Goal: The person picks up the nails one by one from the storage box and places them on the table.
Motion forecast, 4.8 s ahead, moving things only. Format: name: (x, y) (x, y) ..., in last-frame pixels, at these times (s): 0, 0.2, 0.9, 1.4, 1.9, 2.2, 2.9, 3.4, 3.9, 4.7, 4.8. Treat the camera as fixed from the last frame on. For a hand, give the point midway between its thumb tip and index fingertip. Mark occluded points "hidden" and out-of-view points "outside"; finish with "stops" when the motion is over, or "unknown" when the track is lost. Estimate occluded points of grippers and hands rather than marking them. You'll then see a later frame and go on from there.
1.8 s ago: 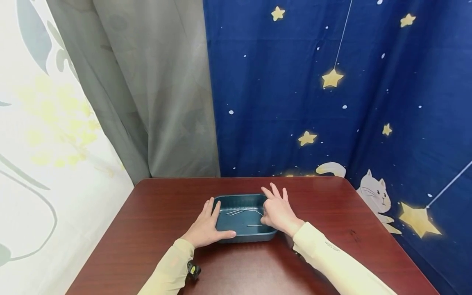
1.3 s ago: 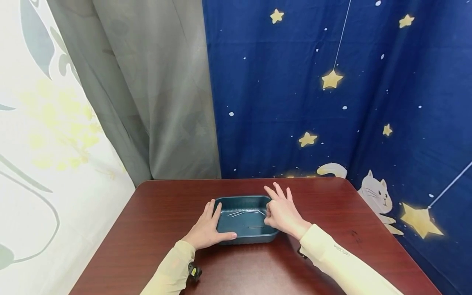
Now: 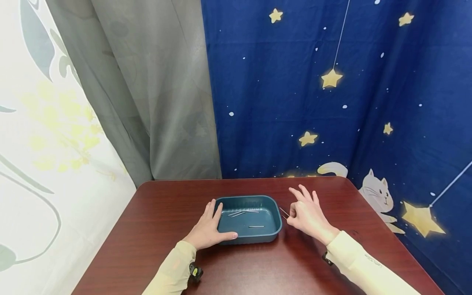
thin silver nail: (285, 212) (287, 213) (297, 216) (301, 220) (302, 221) (302, 222) (301, 221) hidden hidden (305, 224) (305, 224)
right hand: (289, 220) (292, 220) (301, 224) (304, 229) (305, 229) (306, 229) (301, 225) (280, 219) (274, 212) (252, 225) (254, 225)

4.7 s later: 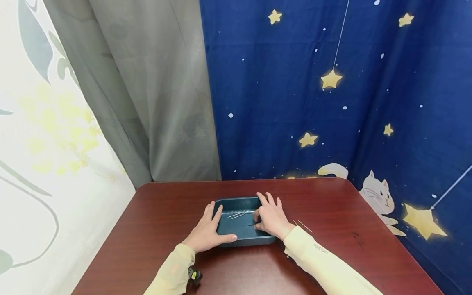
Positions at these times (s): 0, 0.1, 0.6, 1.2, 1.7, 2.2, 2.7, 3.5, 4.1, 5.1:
thin silver nail: (253, 225) (254, 224) (257, 223) hidden hidden (256, 216) (261, 212) (276, 212) (286, 213) (303, 215)
right hand: (251, 227) (253, 227) (258, 226) (257, 227) (257, 227) (257, 224) (264, 219) (279, 218) (290, 220) (305, 222)

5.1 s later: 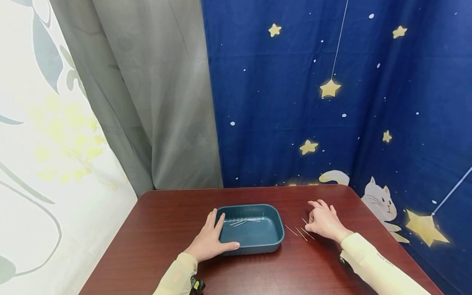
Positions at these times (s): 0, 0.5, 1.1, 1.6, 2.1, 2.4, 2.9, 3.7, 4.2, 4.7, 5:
thin silver nail: (305, 221) (309, 226) (310, 226) stops
right hand: (307, 228) (311, 232) (313, 230) (293, 220) (268, 217) stops

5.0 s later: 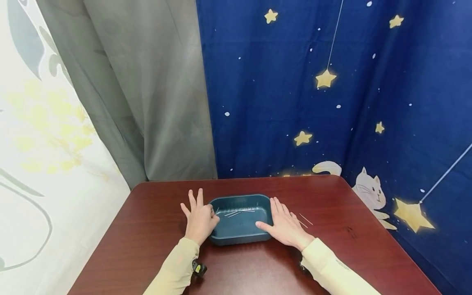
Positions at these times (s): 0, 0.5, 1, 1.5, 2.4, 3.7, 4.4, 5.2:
thin silver nail: (217, 211) (210, 209) (195, 208) (182, 219) (180, 225) (178, 229) stops
left hand: (209, 219) (203, 217) (190, 217) (177, 226) (173, 230) (217, 211) (219, 213) (222, 218)

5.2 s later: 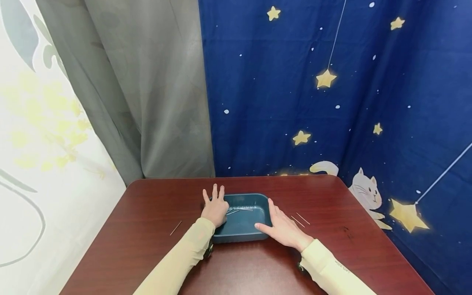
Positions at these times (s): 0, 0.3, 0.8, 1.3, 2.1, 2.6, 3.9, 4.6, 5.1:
thin silver nail: (230, 211) (231, 211) (234, 216) (233, 214) (232, 212) (226, 209) (202, 207) hidden hidden
left hand: (219, 217) (220, 218) (222, 221) (223, 220) (221, 219) (217, 217) (195, 214) (186, 226) unknown

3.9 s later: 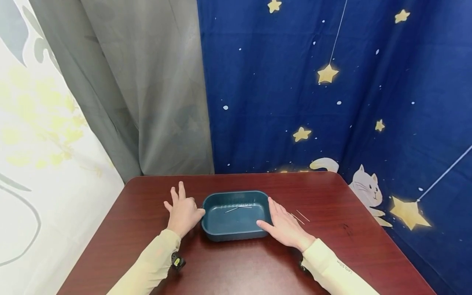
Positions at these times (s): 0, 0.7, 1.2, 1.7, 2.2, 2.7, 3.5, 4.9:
thin silver nail: (201, 206) hidden hidden (169, 211) (169, 216) (173, 219) (170, 224) (170, 224)
left hand: (193, 213) (185, 224) unknown

